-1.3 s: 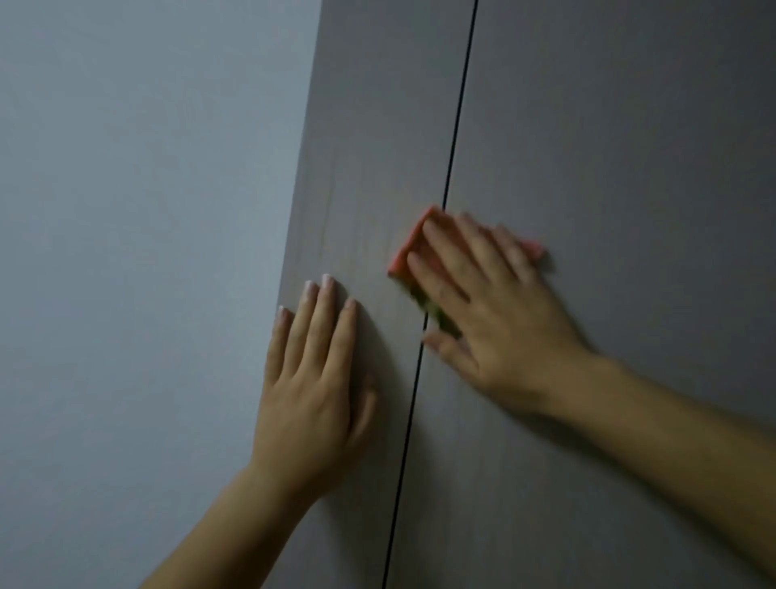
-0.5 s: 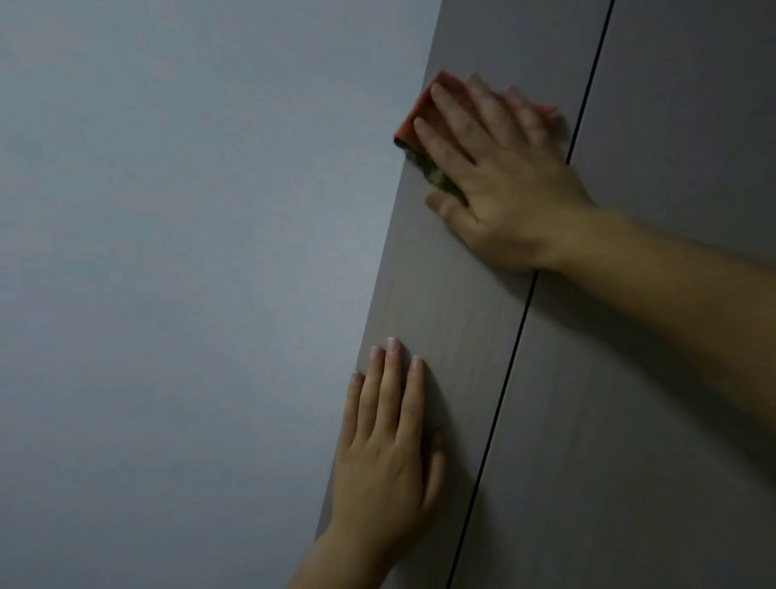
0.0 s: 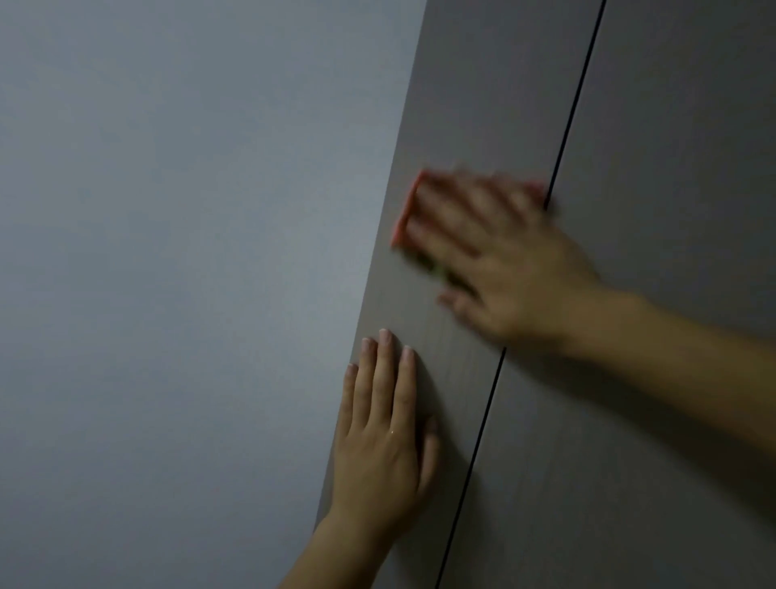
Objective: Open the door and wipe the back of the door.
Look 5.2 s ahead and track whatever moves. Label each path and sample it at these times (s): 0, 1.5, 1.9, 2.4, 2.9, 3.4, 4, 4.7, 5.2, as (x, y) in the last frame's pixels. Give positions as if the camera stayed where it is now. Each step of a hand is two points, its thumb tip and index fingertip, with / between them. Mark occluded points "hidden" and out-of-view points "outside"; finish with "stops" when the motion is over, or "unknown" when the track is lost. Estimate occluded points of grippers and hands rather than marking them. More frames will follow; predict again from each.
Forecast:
orange and green cleaning cloth: (461, 222) (707, 328) outside outside outside outside outside outside outside
left hand: (425, 417)/(402, 346) (510, 426)/(504, 352) (588, 461)/(594, 383) (671, 483)/(677, 396) outside outside outside outside outside
right hand: (438, 280)/(420, 206) (647, 368)/(665, 294) (714, 396)/(738, 321) outside outside outside outside outside outside

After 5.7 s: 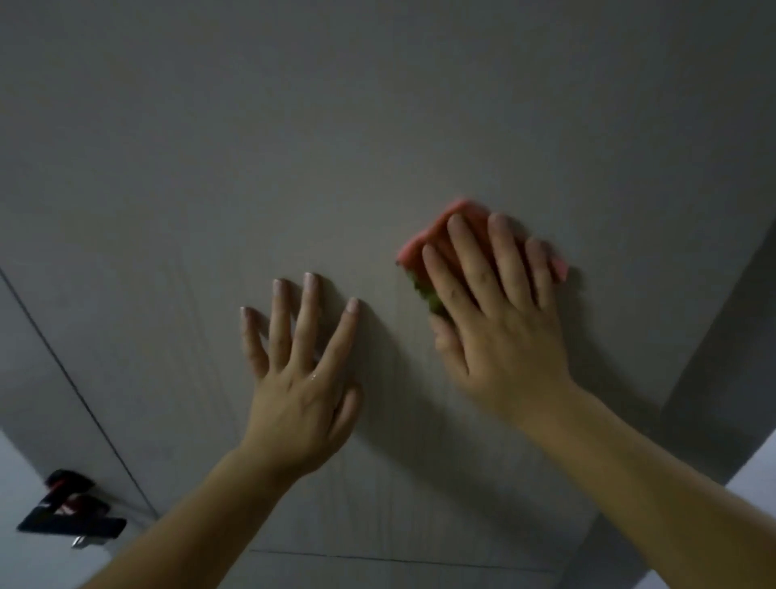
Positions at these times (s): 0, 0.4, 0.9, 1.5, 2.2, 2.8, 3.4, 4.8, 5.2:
orange and green cleaning cloth: (475, 261) (377, 244) (260, 225) (144, 309) outside (20, 324) (128, 358) outside outside
left hand: (359, 369)/(347, 296) (257, 349)/(231, 277) (147, 342)/(121, 274) (21, 350)/outside outside (12, 412)/(6, 369) (75, 428)/(40, 382) (138, 441)/(74, 412) (136, 444)/(74, 416)
right hand: (438, 305)/(439, 236) (345, 293)/(336, 220) (234, 277)/(209, 198) (149, 351)/(95, 299) outside (43, 361)/outside (141, 388)/(83, 346) outside outside

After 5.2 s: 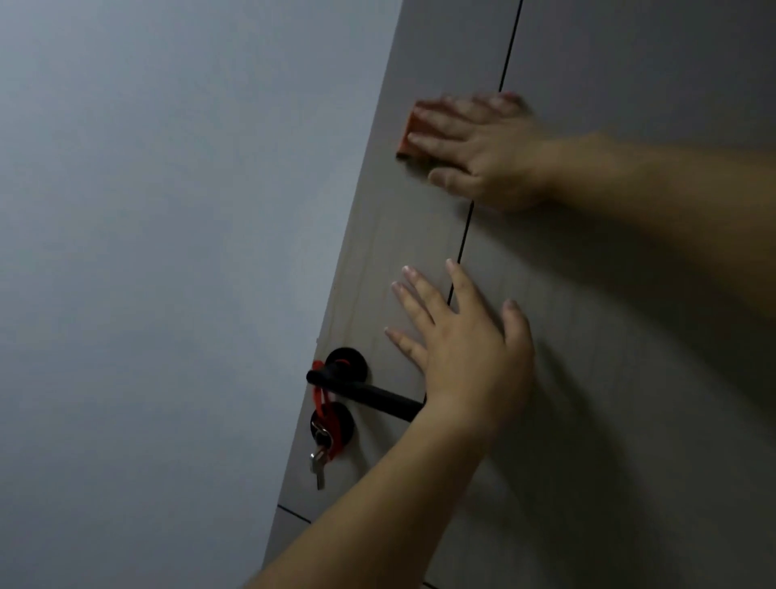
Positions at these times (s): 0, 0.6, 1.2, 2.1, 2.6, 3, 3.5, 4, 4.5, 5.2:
orange and green cleaning cloth: (453, 134) (539, 227) (396, 230) (357, 232) (383, 285) (450, 308) (403, 315) (349, 315) (488, 336) (601, 270)
left hand: (510, 299)/(450, 253) (526, 461)/(491, 383) (438, 503)/(423, 428) (426, 499)/(418, 429) (425, 499)/(419, 429) (423, 498)/(419, 428) (422, 493)/(418, 429) (422, 497)/(415, 431) (424, 497)/(415, 430) (478, 517)/(466, 444)
right hand: (424, 170)/(408, 123) (511, 275)/(489, 206) (375, 271)/(354, 218) (348, 271)/(325, 227) (377, 330)/(345, 287) (441, 357)/(413, 304) (403, 353)/(363, 318) (357, 343)/(310, 329) (471, 392)/(453, 325) (553, 311)/(557, 236)

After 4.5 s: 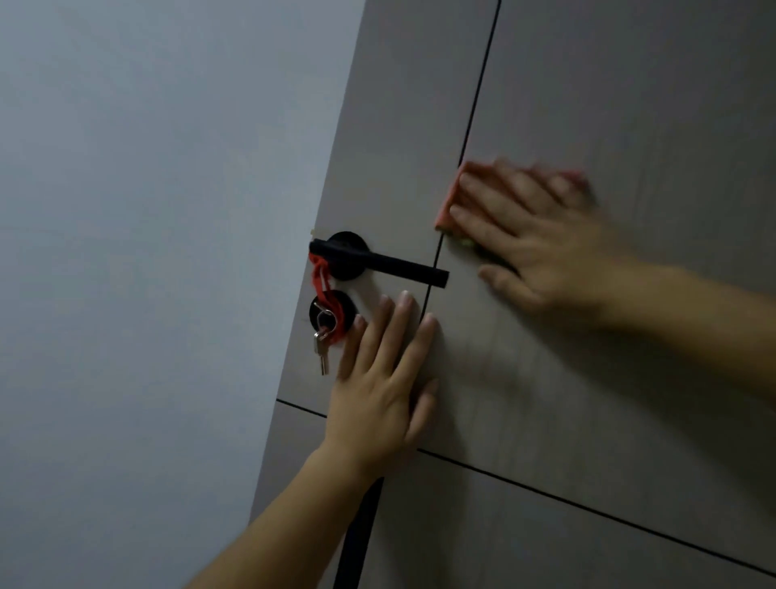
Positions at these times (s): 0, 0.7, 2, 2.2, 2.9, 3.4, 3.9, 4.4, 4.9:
orange and green cleaning cloth: (500, 206) (619, 125) (748, 159) outside (720, 172) outside outside outside outside
left hand: (430, 375)/(421, 311) (484, 388)/(473, 321) (639, 387)/(632, 309) (640, 388)/(637, 309) (664, 394)/(658, 321) (738, 415)/(741, 337) outside outside outside
right hand: (481, 263)/(461, 202) (568, 171)/(573, 97) (702, 216)/(685, 142) outside (679, 227)/(662, 154) outside outside outside outside

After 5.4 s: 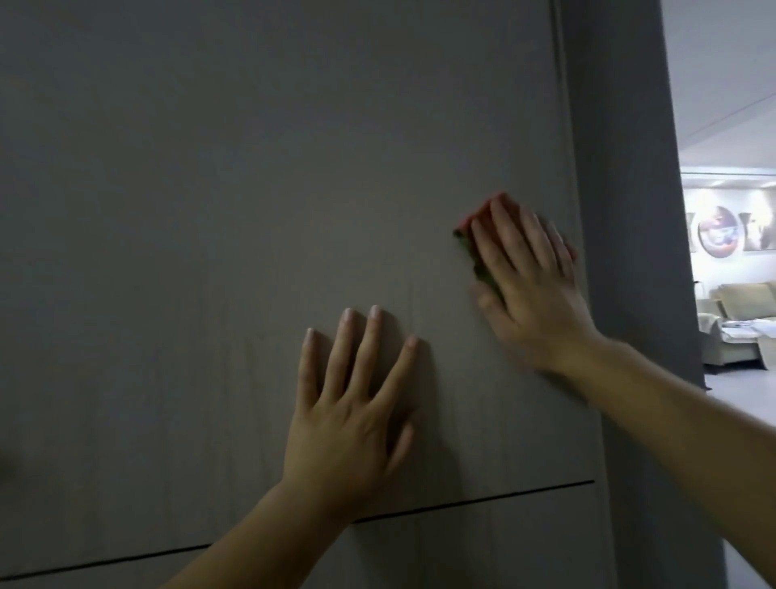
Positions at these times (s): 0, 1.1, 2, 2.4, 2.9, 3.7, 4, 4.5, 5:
orange and green cleaning cloth: (514, 249) (473, 335) (376, 296) (309, 296) (203, 358) (69, 383) outside outside outside
left hand: (406, 413)/(402, 338) (308, 483)/(306, 399) (235, 492)/(232, 405) (218, 493)/(204, 404) (133, 509)/(110, 417) outside outside outside outside
right hand: (476, 281)/(481, 220) (429, 363)/(444, 302) (335, 336)/(349, 271) (271, 340)/(285, 270) (171, 421)/(159, 345) (33, 449)/(24, 365) outside outside outside

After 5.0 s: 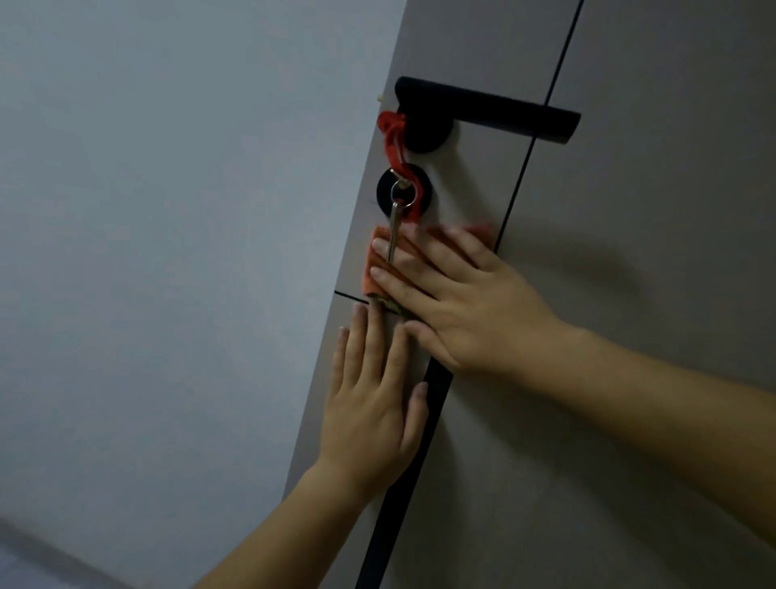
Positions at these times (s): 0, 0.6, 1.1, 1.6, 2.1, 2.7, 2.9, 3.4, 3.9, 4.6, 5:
orange and green cleaning cloth: (422, 265) (579, 308) (726, 343) (755, 431) outside outside outside outside outside outside outside
left hand: (422, 377)/(398, 312) (443, 379)/(421, 312) (534, 415)/(537, 333) (607, 433)/(604, 348) (733, 467)/(729, 370) outside outside outside outside outside outside
right hand: (410, 315)/(388, 255) (544, 353)/(541, 281) (659, 388)/(681, 306) (705, 476)/(709, 399) outside outside outside outside outside outside outside

